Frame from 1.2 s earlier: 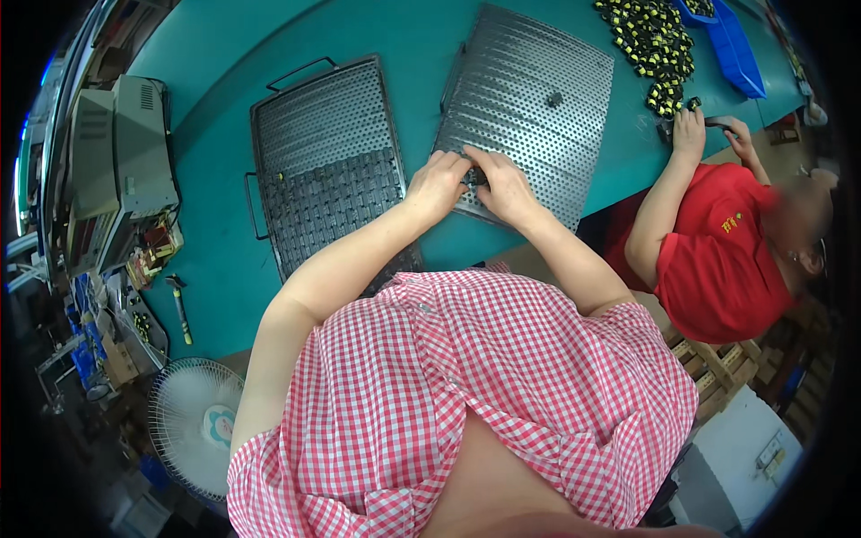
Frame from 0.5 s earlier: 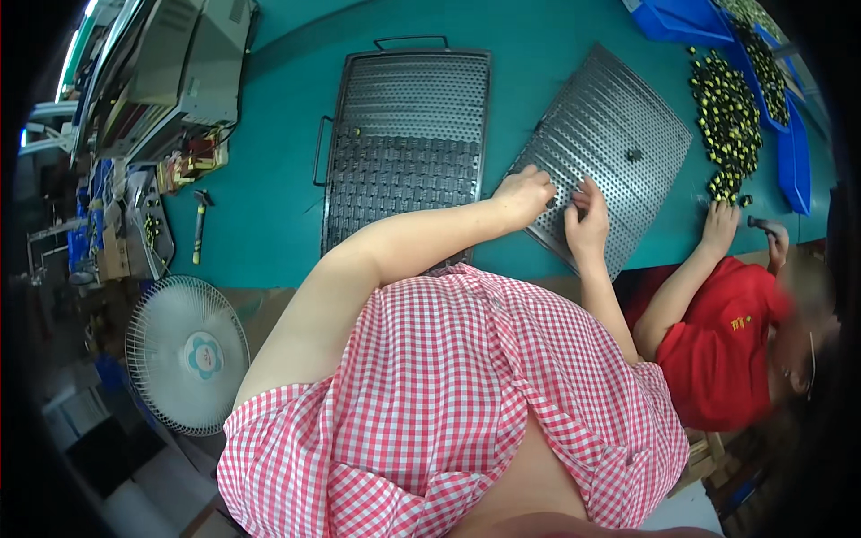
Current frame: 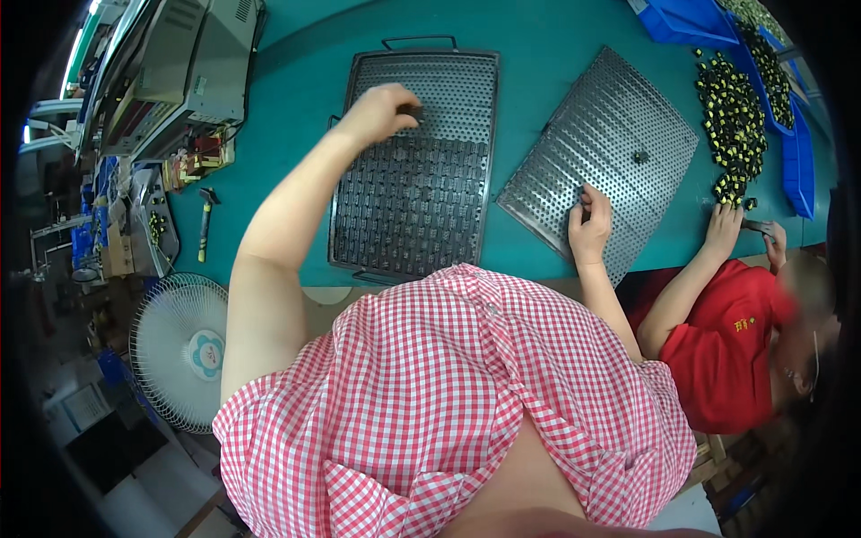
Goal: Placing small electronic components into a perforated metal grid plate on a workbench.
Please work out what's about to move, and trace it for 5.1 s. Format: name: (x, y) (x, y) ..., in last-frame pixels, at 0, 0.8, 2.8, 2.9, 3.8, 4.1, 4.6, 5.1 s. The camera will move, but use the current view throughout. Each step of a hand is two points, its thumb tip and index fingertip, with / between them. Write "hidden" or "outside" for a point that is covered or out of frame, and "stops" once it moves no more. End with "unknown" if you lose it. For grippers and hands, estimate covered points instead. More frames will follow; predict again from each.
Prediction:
small black electronic component: (414, 113) (385, 118) (372, 124) (373, 126) (378, 121) (376, 120) hidden hidden
left hand: (415, 123)/(418, 102) (386, 132)/(392, 114) (367, 133)/(377, 116) (366, 133)/(377, 117) (383, 128)/(386, 119) (384, 129)/(385, 120) (393, 130)/(393, 120) (389, 127)/(394, 120)

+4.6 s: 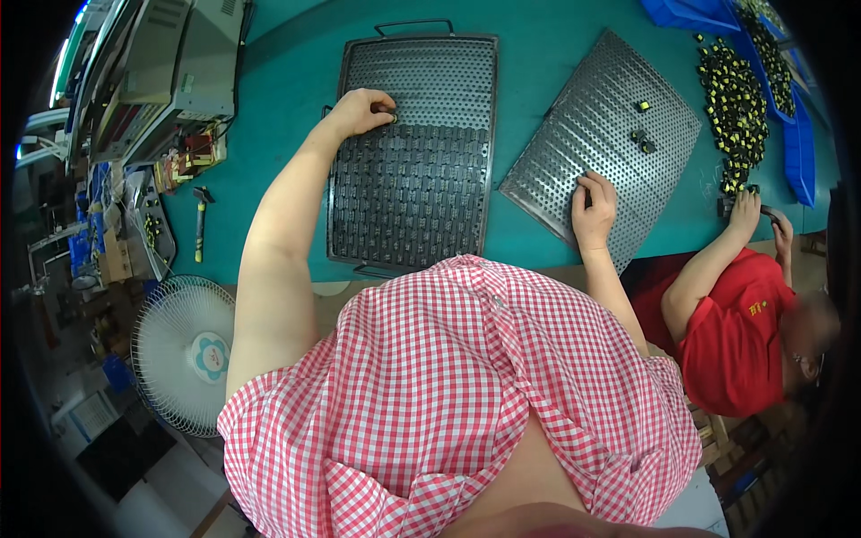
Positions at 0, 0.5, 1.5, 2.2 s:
bunch of small black components: (643, 141) (643, 141) (629, 141) (541, 186)
left hand: (389, 119)/(388, 109) (385, 115)/(389, 108) (377, 114)/(380, 109) (521, 194)/(533, 173)
right hand: (583, 187)/(584, 180) (582, 187)/(583, 181) (620, 143)/(628, 128) (540, 197)/(546, 169)

